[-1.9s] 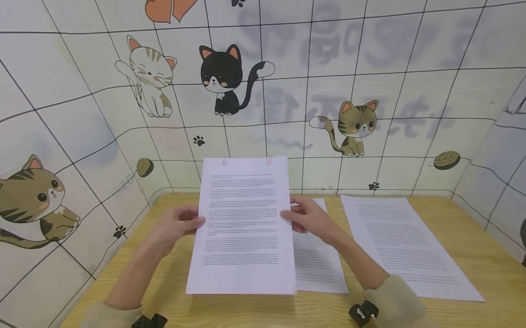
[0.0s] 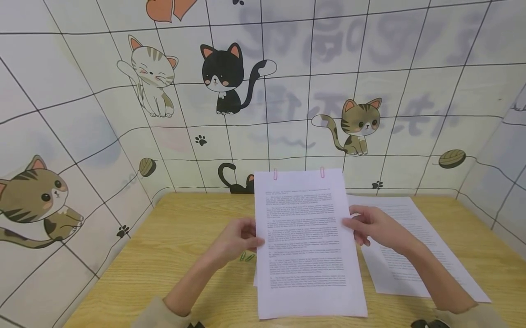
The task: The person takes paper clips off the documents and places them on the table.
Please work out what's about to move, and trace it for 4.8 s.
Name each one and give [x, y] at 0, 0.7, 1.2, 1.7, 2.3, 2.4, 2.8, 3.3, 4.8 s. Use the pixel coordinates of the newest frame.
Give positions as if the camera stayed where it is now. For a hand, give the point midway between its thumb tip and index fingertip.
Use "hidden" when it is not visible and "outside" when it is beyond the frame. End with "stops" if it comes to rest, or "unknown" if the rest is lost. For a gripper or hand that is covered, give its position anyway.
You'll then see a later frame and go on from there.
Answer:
pink paper clip: [275, 175] [279, 175] [276, 179] [273, 183] [272, 188] [272, 188] [270, 185] [261, 182] [245, 235]
left hand: [268, 238] [263, 208] [263, 183] [272, 178] [274, 183] [274, 183] [271, 180] [263, 177] [250, 232]

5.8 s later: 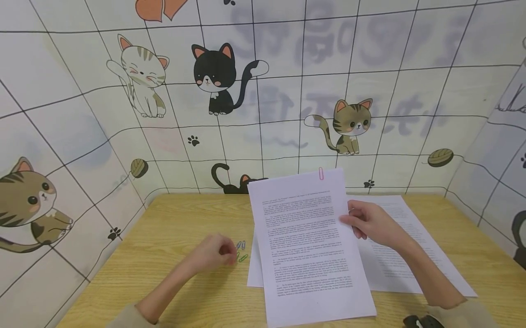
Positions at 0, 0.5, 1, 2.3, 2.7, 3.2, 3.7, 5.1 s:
pink paper clip: [235, 257] [233, 267] stops
pink paper clip: [321, 173] [320, 174] [320, 174] [318, 177] [317, 177] [315, 179] [313, 183] [312, 189]
left hand: [238, 261] [236, 267] [233, 259] [252, 207] [265, 200] [280, 190] [299, 185] [315, 186]

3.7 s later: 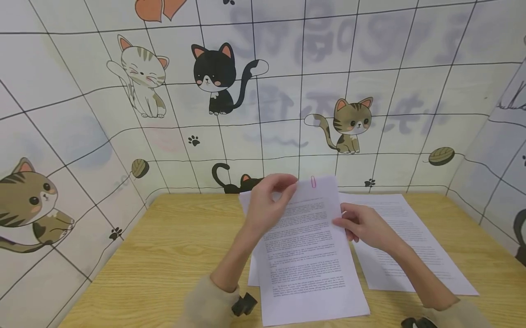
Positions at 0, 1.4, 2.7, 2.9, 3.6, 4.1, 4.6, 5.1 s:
pink paper clip: [313, 182] [313, 188] [300, 193] [290, 200] [270, 225] [255, 241] [247, 258] [245, 268]
left hand: [299, 184] [316, 185] [303, 190] [295, 196] [276, 223] [260, 242] [251, 256] [249, 265]

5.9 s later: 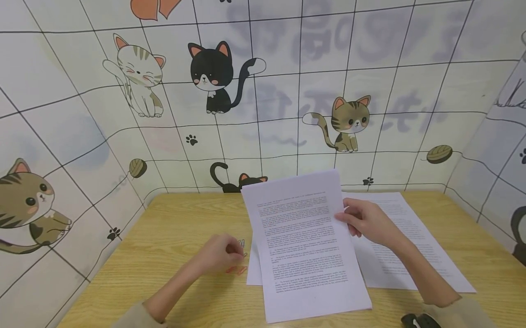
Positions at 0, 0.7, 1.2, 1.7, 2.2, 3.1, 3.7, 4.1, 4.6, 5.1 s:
stack of printed white pages: [302, 243] [302, 241] [303, 235] [306, 228] [301, 222] [264, 213] [235, 212] [214, 215] [198, 225] [190, 234]
left hand: [245, 260] [245, 227] [258, 217] [265, 218] [262, 210] [229, 194] [202, 192] [183, 194] [172, 202] [167, 213]
right hand: [340, 219] [342, 218] [342, 210] [345, 206] [343, 206] [310, 205] [275, 212] [254, 218] [237, 223] [228, 234]

